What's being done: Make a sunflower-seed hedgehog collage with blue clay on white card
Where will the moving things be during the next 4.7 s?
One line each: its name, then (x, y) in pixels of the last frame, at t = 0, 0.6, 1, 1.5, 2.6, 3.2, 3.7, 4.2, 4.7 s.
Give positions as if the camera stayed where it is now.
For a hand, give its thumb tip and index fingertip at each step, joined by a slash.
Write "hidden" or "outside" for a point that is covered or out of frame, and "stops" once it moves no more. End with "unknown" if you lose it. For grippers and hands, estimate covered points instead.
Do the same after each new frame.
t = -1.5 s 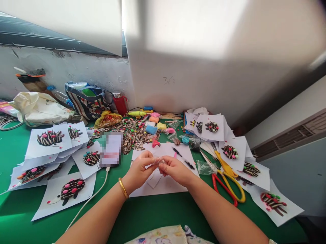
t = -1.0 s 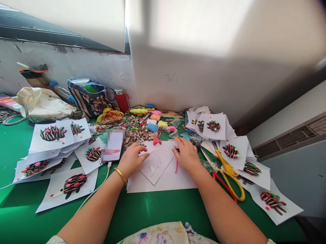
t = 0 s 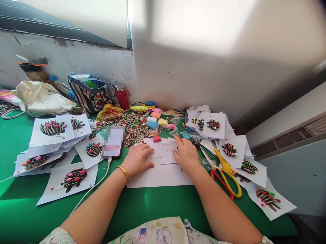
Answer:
left hand: (153, 164)/(154, 151) (153, 164)/(155, 149) (153, 164)/(155, 148) (147, 161)/(151, 156) (147, 165)/(152, 159) (148, 164)/(152, 157) (149, 164)/(154, 156) stops
right hand: (175, 149)/(175, 137) (158, 163)/(152, 159) (160, 160)/(154, 155) (165, 158)/(161, 153) stops

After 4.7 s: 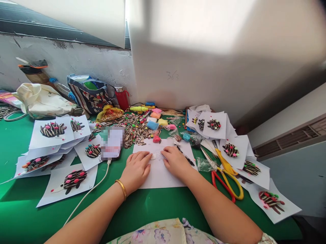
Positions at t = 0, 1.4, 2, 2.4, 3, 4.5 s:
right hand: (165, 159)/(161, 154) (165, 160)/(161, 153) (163, 164)/(152, 157) (160, 166)/(150, 160) (159, 168)/(149, 161) (165, 162)/(157, 154)

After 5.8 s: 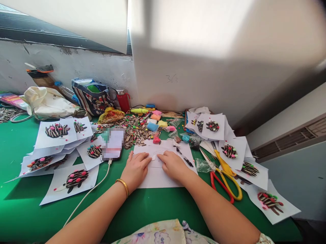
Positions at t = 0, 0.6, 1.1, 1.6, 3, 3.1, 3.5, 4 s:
left hand: (146, 163)/(153, 160) (146, 164)/(153, 157) (148, 165)/(155, 161) (147, 164)/(152, 161) (146, 164)/(153, 154) (146, 164)/(152, 154) (145, 146)/(150, 143) (143, 143)/(147, 139)
right hand: (164, 163)/(157, 155) (164, 163)/(157, 156) (165, 163)/(157, 155) (164, 163)/(157, 156) (165, 162)/(158, 156) (166, 160)/(161, 155) (167, 156)/(163, 153) (166, 141)/(165, 140)

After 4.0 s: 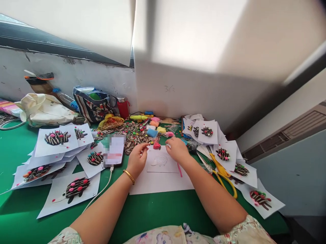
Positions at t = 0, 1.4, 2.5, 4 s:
small bag of black clay: (192, 145) (192, 145) (188, 142) (164, 160)
left hand: (146, 149)/(149, 145) (153, 158)/(157, 154) (154, 158)/(158, 153) (159, 159)/(156, 158)
right hand: (167, 146)/(166, 145) (174, 150)/(175, 151) (187, 145)/(190, 145) (163, 163)/(161, 160)

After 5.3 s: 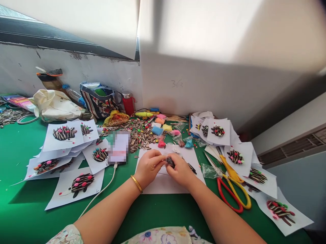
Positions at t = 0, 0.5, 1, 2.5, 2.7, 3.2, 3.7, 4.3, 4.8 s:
small bag of black clay: (170, 162) (170, 162) (170, 162) (172, 160) (172, 160) (173, 159) (194, 149) stops
left hand: (164, 161)/(167, 159) (163, 160)/(166, 159) (164, 160)/(165, 159) (161, 158)/(162, 157) (161, 156)/(159, 158) (159, 154)/(160, 153) (159, 154)/(160, 152) (160, 154)/(161, 154) (162, 157)/(160, 159)
right hand: (169, 165)/(166, 164) (168, 165)/(167, 164) (169, 164)/(169, 166) (170, 163)/(167, 161) (170, 163)/(168, 160) (171, 161)/(168, 156) (191, 150)/(193, 146) (174, 158)/(170, 152) (171, 160)/(167, 155)

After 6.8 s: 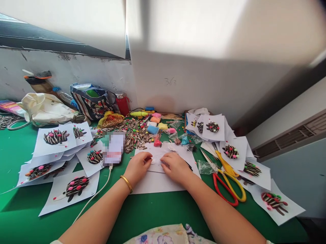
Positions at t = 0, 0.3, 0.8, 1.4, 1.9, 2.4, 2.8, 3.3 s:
left hand: (150, 160)/(152, 159) (153, 160)/(154, 160) (154, 160)/(156, 160) (153, 158)/(155, 159) (148, 161)/(153, 157) (147, 158)/(152, 155) (145, 156)/(150, 154) (146, 157)/(151, 152)
right hand: (163, 165)/(160, 162) (163, 165)/(161, 163) (163, 165)/(161, 163) (163, 165)/(160, 163) (161, 167)/(154, 162) (176, 156)/(170, 150) (194, 150)/(192, 146) (192, 148)/(187, 142)

